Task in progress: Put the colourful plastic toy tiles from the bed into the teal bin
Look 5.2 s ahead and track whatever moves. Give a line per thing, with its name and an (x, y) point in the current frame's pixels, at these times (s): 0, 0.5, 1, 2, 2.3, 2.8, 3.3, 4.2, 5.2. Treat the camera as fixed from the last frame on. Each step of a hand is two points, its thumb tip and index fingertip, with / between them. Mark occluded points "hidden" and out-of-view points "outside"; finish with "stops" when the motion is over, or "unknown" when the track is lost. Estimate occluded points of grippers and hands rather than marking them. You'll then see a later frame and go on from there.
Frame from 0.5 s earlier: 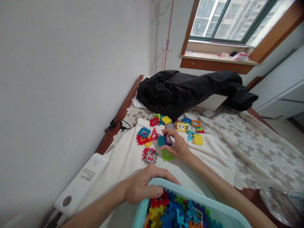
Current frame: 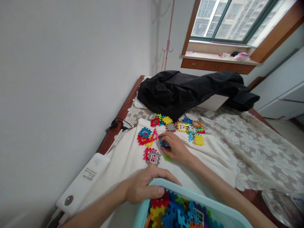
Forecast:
purple window tile: (165, 143) (168, 146) (172, 146) (163, 144) (163, 152) (159, 159) (156, 156) (179, 157) (184, 199)
teal square tile: (161, 142) (163, 143) (162, 143) (159, 142) hidden hidden hidden (173, 155) hidden
grey window tile: (153, 158) (153, 158) (153, 158) (153, 158) (153, 158) (151, 158) (150, 159) (172, 156) hidden
red square tile: (148, 153) (148, 153) (148, 153) (148, 153) (148, 153) (148, 153) (147, 156) (170, 155) hidden
left hand: (167, 197)/(181, 189) (167, 199)/(181, 189) (166, 199)/(181, 189) (166, 199)/(181, 189) (167, 198)/(182, 189) (167, 199)/(182, 189) (168, 197)/(182, 189) (168, 197)/(180, 189) (164, 187)/(175, 182)
right hand: (162, 148)/(161, 144) (161, 150)/(161, 140) (167, 149)/(171, 146) (159, 148)/(160, 142) (159, 158)/(160, 151) (154, 168)/(155, 161) (152, 162)/(152, 156) (174, 164)/(176, 157) (196, 138)/(195, 132)

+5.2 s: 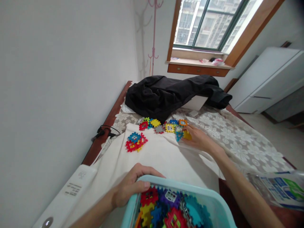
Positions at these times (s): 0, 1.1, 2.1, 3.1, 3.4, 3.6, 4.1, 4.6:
bunch of yellow, orange and grey tiles: (187, 134) (183, 125) (187, 124) (187, 125) (185, 127) (184, 125) (185, 124) (179, 128)
right hand: (182, 138)/(182, 132) (180, 127)/(180, 122) (184, 128)/(185, 123) (186, 128)/(182, 123) (184, 130)/(180, 124) (184, 129)/(181, 124) (183, 128)/(183, 124) (176, 132)/(173, 125)

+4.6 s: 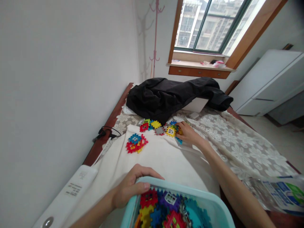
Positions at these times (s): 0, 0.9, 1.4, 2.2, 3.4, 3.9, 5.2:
bunch of yellow, orange and grey tiles: (179, 130) (173, 130) (176, 129) (171, 132) (159, 134) (163, 130) (164, 132)
right hand: (177, 133)/(174, 127) (170, 131)/(168, 127) (173, 131)/(170, 124) (168, 135)/(164, 125) (159, 138)/(153, 130) (162, 134)/(157, 126) (161, 137)/(156, 128)

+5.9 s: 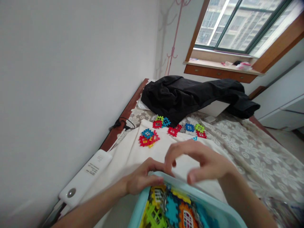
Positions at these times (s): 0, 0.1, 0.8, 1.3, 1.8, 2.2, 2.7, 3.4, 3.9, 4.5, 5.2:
bunch of red, blue and yellow tiles: (148, 137) (148, 137) (147, 147) (147, 149) (149, 150) (153, 148) (154, 144) (153, 145) (157, 125) (159, 124) (163, 122)
right hand: (181, 182)/(159, 165) (163, 144)/(155, 134) (148, 157)/(146, 148) (144, 159)/(142, 145) (148, 156)/(144, 150) (147, 156)/(150, 150) (149, 150)/(156, 141) (148, 148)/(149, 142) (154, 128)/(154, 123) (156, 125)/(158, 116) (160, 123)/(162, 119)

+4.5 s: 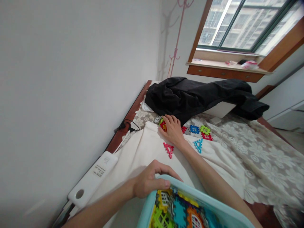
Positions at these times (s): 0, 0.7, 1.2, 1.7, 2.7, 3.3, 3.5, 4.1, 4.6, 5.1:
bunch of red, blue and yellow tiles: (163, 125) (167, 124) (186, 117) (178, 208) (175, 207) (175, 209) (175, 207) stops
blue square tile: hidden hidden hidden (195, 189) (177, 161) (177, 163) (177, 160) (179, 161) (181, 158) (182, 161)
small grey window tile: (158, 120) (158, 120) (158, 120) (158, 120) (159, 122) (167, 154) (171, 155) (176, 158) (178, 156) (179, 159)
left hand: (173, 188)/(182, 184) (173, 188)/(183, 184) (173, 189)/(182, 185) (172, 185)/(177, 185) (173, 188)/(183, 184) (172, 188)/(182, 183) (172, 186)/(180, 182) stops
right hand: (160, 127)/(162, 118) (165, 125)/(167, 121) (179, 121)/(178, 115) outside/(167, 193) (158, 127)/(157, 121) (168, 170)/(163, 152) (170, 162)/(166, 151) (173, 162)/(169, 153) (172, 157)/(174, 151) (174, 161)/(177, 158)

